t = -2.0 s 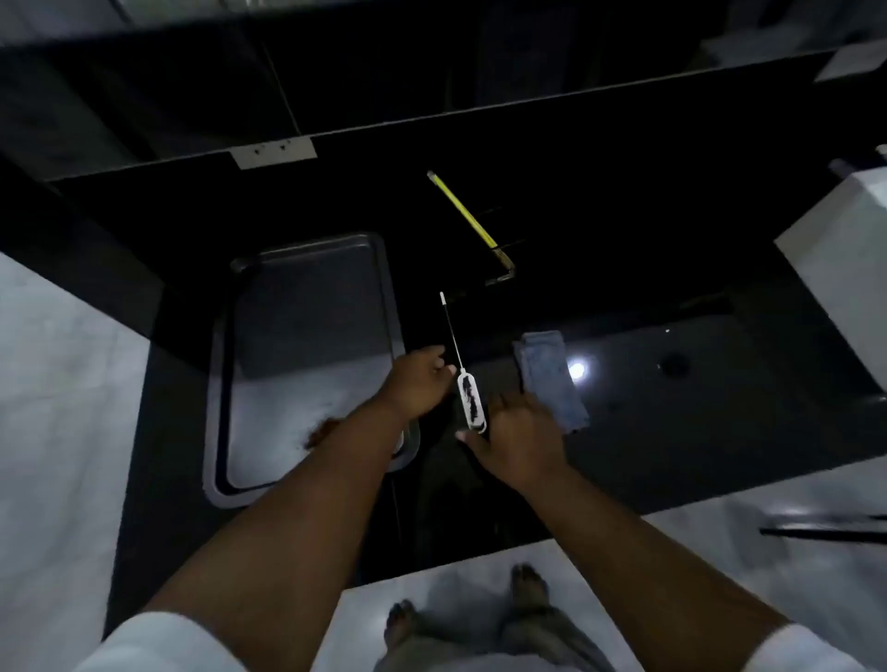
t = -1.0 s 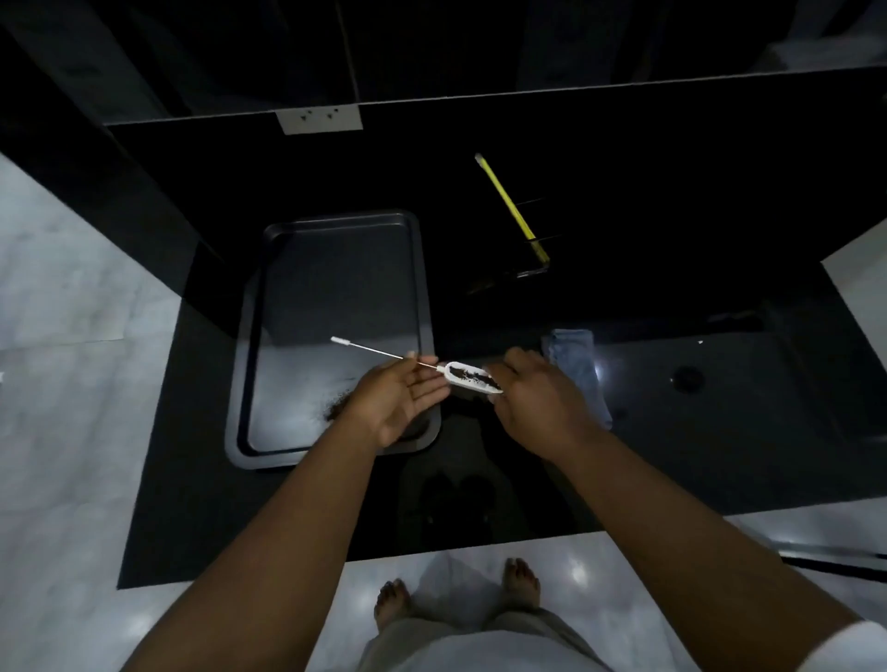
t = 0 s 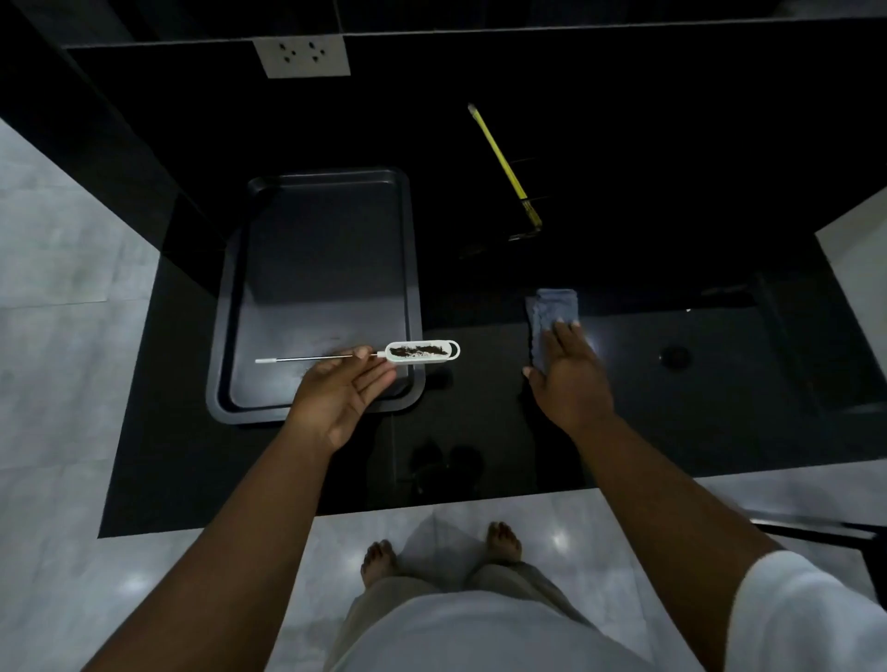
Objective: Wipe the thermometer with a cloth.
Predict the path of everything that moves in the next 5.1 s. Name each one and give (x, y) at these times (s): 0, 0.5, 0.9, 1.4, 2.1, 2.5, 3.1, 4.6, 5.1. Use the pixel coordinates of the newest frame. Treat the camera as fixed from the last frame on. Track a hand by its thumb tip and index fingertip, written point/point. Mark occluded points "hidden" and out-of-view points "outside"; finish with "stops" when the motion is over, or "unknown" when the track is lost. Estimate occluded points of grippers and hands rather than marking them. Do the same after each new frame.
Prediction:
white probe thermometer: (405, 352) (364, 367) (326, 376) (228, 371) (220, 371) (275, 356) (276, 365) (218, 370) (268, 372)
blue-grey cloth: (556, 316) (540, 308) (427, 311) (265, 368) (261, 365) (338, 324) (339, 326) (266, 368) (285, 351)
left hand: (368, 351)/(375, 354) (328, 369)/(340, 366) (292, 379)/(296, 378) (250, 369)/(262, 368) (241, 367)/(248, 367) (241, 358)/(249, 360) (239, 361)/(253, 366) (253, 353)/(262, 366) (247, 356)/(257, 372)
right hand: (531, 374)/(550, 335) (553, 354)/(540, 324) (469, 337)/(431, 305) (311, 379)/(282, 371) (317, 380)/(270, 361) (381, 348)/(347, 326) (384, 352)/(348, 328) (319, 390)/(279, 372) (337, 378)/(292, 356)

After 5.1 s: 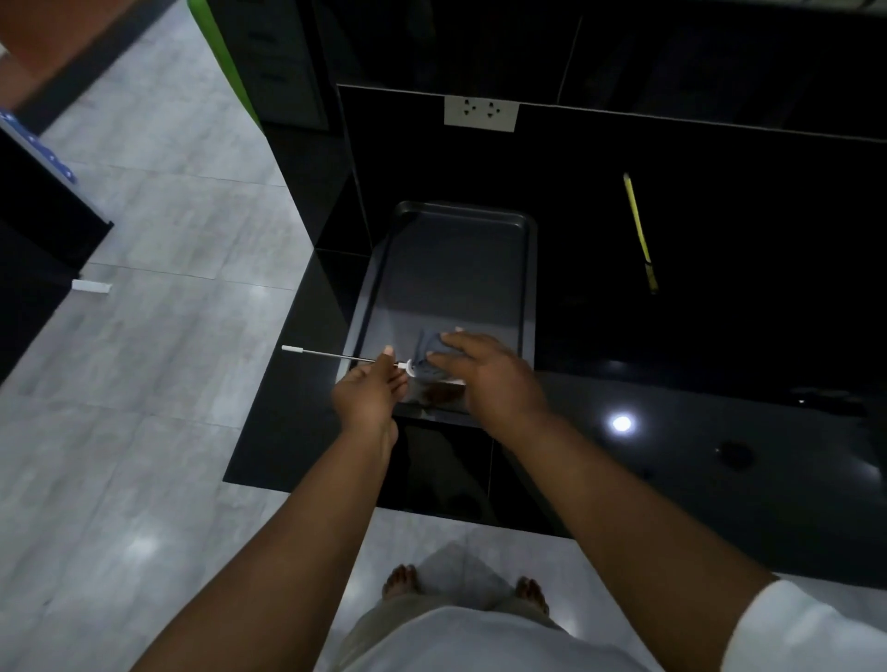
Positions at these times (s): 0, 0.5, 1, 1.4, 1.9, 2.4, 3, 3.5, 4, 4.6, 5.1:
white probe thermometer: (405, 367) (416, 364) (423, 368) (407, 369) (403, 349) (422, 363) (413, 359) (411, 360) (406, 363) (407, 355) (535, 388)
blue-grey cloth: (431, 352) (463, 360) (460, 360) (449, 368) (475, 352) (469, 334) (486, 363) (489, 366) (490, 370) (530, 347) (634, 389)
left hand: (392, 349)/(396, 365) (388, 348)/(392, 361) (396, 352)/(402, 367) (421, 365)/(416, 363) (416, 370)/(416, 364) (410, 381)/(419, 365) (391, 387)/(408, 353) (386, 385)/(408, 349) (373, 393)/(401, 361) (385, 386)/(400, 355) (543, 405)/(523, 397)
right hand: (466, 386)/(435, 358) (504, 386)/(471, 359) (475, 394)/(464, 358) (448, 393)/(454, 370) (499, 381)/(482, 352) (500, 358)/(475, 335) (499, 354)/(482, 344) (479, 376)/(483, 353) (500, 368)/(484, 360) (561, 376)/(537, 349) (663, 426)/(650, 395)

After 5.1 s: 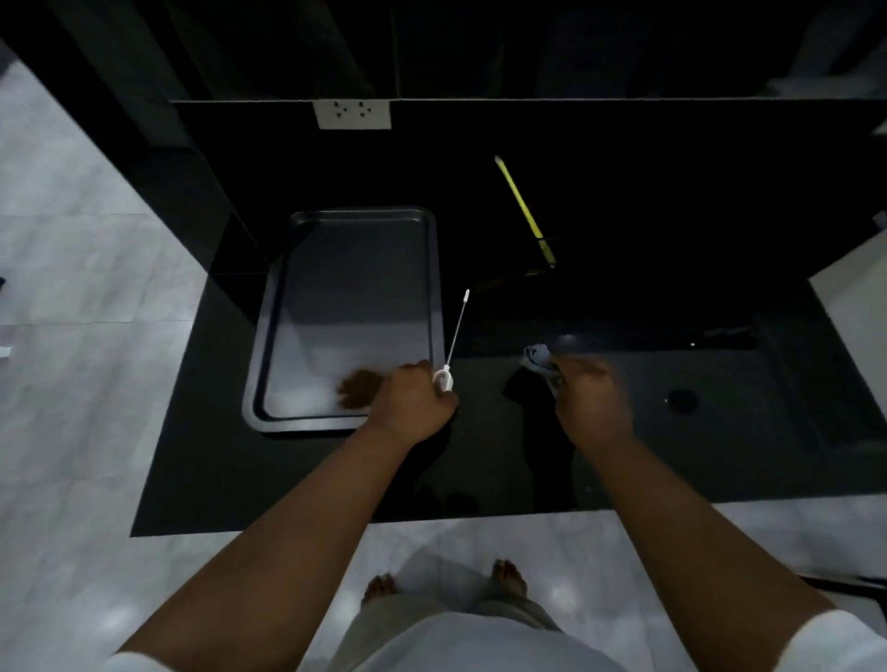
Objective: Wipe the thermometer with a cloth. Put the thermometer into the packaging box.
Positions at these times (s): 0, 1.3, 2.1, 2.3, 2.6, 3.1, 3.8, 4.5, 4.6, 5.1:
white probe thermometer: (443, 377) (493, 352) (488, 368) stops
blue-grey cloth: (539, 360) (562, 347) (568, 374) stops
cream drawer: hidden hidden hidden hidden (441, 521) (450, 526) (420, 571) (414, 580) stops
white printed packaging card: hidden hidden hidden hidden hidden hidden (393, 583) (403, 584) (404, 583) (413, 580)
left hand: (450, 393)/(432, 389) (528, 414)/(494, 360) (399, 526)/(385, 469) (384, 541)/(380, 478) (381, 541)/(377, 478) (381, 541)/(378, 478) (381, 539)/(377, 478) (384, 545)/(378, 477) (385, 547)/(377, 477) (388, 556)/(377, 477)
right hand: (567, 391)/(553, 364) (538, 400)/(554, 359) (465, 572)/(461, 584) (441, 517)/(436, 520) (417, 512)/(414, 508) (413, 536)/(410, 536) (380, 607)/(385, 592) (440, 560)/(448, 534) (443, 561)/(450, 534) (448, 563)/(438, 548)

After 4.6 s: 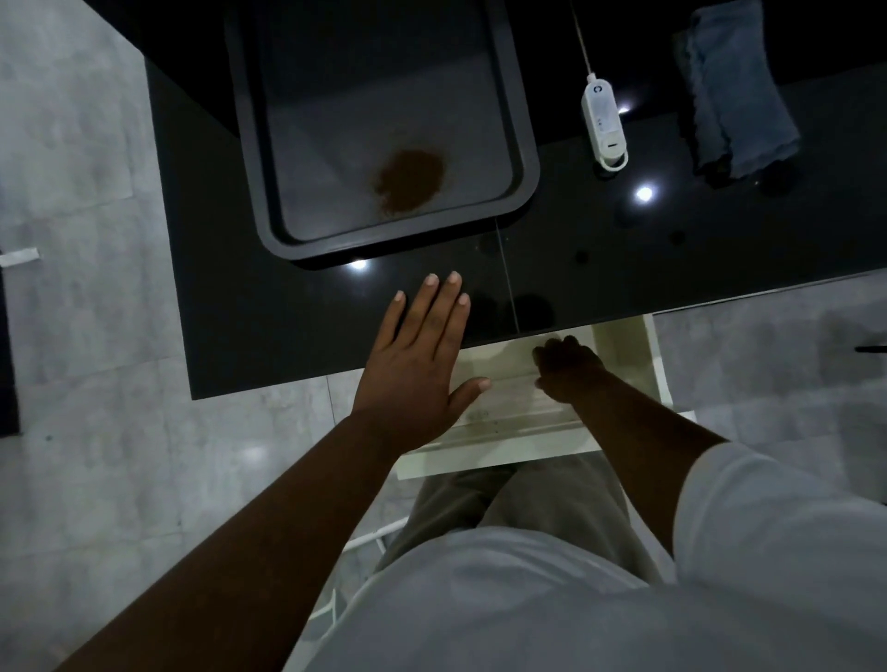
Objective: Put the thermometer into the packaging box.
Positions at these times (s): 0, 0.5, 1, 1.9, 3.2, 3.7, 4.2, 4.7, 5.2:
white probe thermometer: (600, 107) (600, 107) (600, 107) (600, 107) (606, 101) (622, 56) (609, 228) (517, 266) (521, 269)
clear plastic packaging tray: (499, 388) (503, 386) (526, 385) (494, 274) (467, 263) (448, 269) (460, 258) stops
white printed packaging card: (499, 406) (510, 403) (538, 411) (505, 292) (499, 303) (494, 305) (497, 306) (500, 311) (502, 313)
left hand: (487, 374)/(458, 294) (493, 383)/(458, 294) (519, 470)/(506, 373) (472, 343)/(447, 256) (461, 325)/(425, 228) (449, 335)/(405, 240) (461, 331)/(428, 234) (462, 332)/(436, 232) (470, 330)/(445, 230)
right hand: (539, 380)/(542, 354) (549, 382)/(532, 368) (593, 367)/(566, 369) (564, 324)/(550, 226) (609, 112)/(637, 95) (634, 105)/(651, 55) (674, 233)/(654, 214) (582, 262)/(555, 244) (562, 294)/(521, 199)

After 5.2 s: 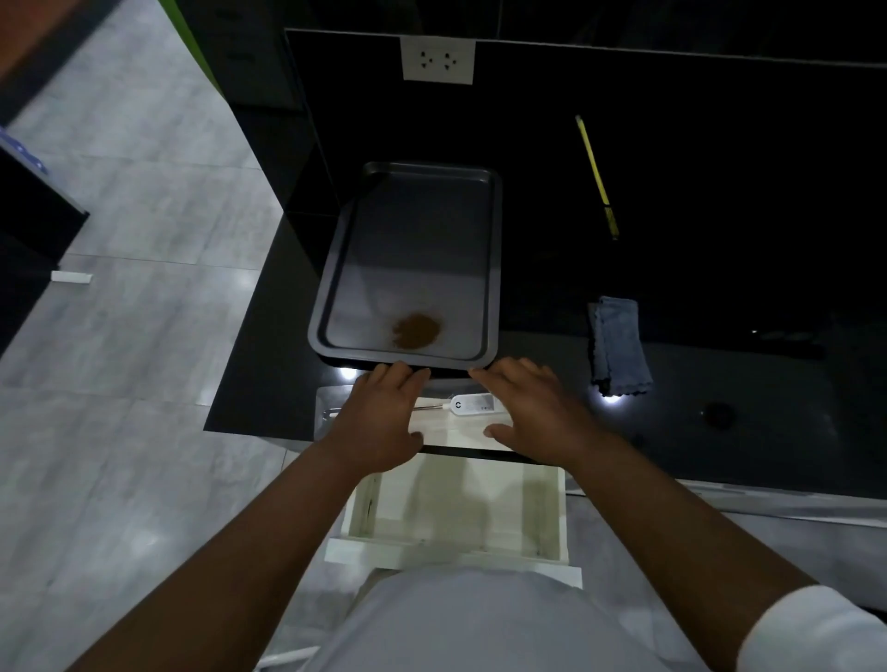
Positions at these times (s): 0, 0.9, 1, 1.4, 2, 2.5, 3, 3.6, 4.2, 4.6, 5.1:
white probe thermometer: (464, 405) (388, 397) (387, 399) (397, 397) (415, 409) (412, 409) (412, 412) (414, 414) (422, 419) (325, 412) hidden
clear plastic packaging tray: (432, 389) (372, 393) (371, 393) (379, 399) (397, 406) (392, 406) (392, 413) (395, 414) (415, 419) (326, 406) (331, 411)
white printed packaging card: (446, 430) (442, 431) (441, 438) (545, 427) (586, 405) (586, 405) (582, 406) (586, 405) (535, 417) (499, 410) (487, 424)
left hand: (423, 434)/(426, 368) (375, 432)/(378, 370) (374, 432)/(377, 374) (379, 429)/(387, 378) (399, 438)/(414, 382) (397, 435)/(410, 376) (398, 441)/(409, 383) (397, 444)/(413, 389) (423, 449)/(440, 393) (434, 442)/(446, 381) (460, 447)/(475, 391)
right hand: (485, 428)/(474, 364) (495, 468)/(478, 442) (513, 461)/(487, 441) (565, 456)/(556, 391) (617, 451)/(596, 382) (609, 448)/(592, 380) (608, 448)/(590, 382) (613, 444)/(594, 384) (566, 463)/(547, 398) (537, 449)/(558, 366) (517, 469)/(520, 375)

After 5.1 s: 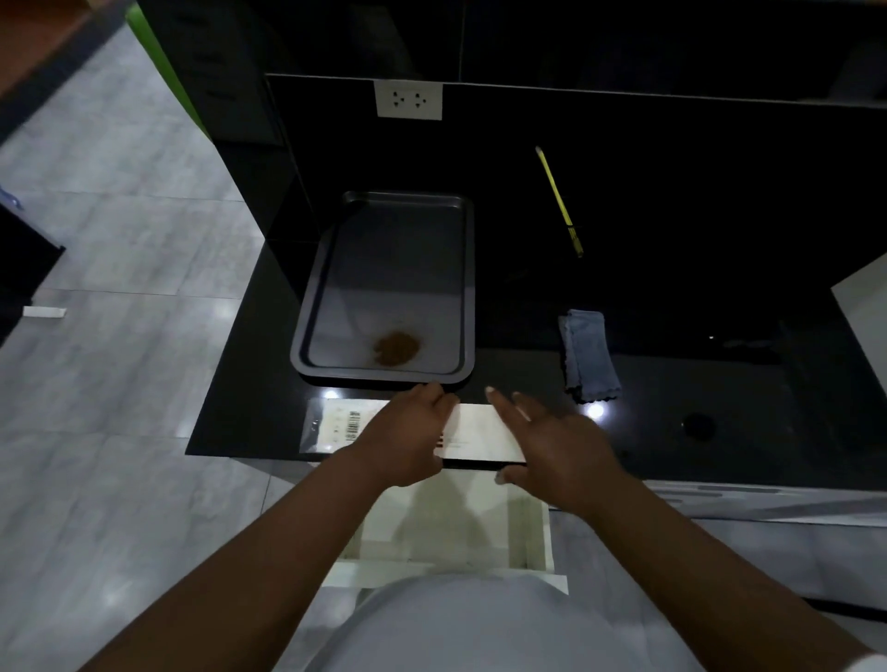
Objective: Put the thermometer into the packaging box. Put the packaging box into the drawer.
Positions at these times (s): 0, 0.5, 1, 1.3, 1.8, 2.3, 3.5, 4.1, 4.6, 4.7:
white printed packaging card: (464, 432) (456, 434) (451, 419) (453, 416) (449, 429) (451, 434) (432, 529) stops
left hand: (440, 456)/(452, 401) (420, 462)/(435, 392) (379, 439)/(389, 395) (379, 436)/(375, 380) (377, 459)/(369, 388) (381, 468)/(361, 392) (384, 491)/(371, 516) (389, 497)/(377, 520) (385, 500)/(372, 525) (381, 496)/(367, 518)
right hand: (495, 474)/(493, 382) (509, 467)/(509, 393) (526, 432)/(524, 413) (533, 408)/(540, 414) (521, 443)/(530, 394) (537, 471)/(545, 395) (482, 526)/(497, 513) (488, 518)/(503, 518) (484, 522)/(498, 516) (488, 513)/(504, 511)

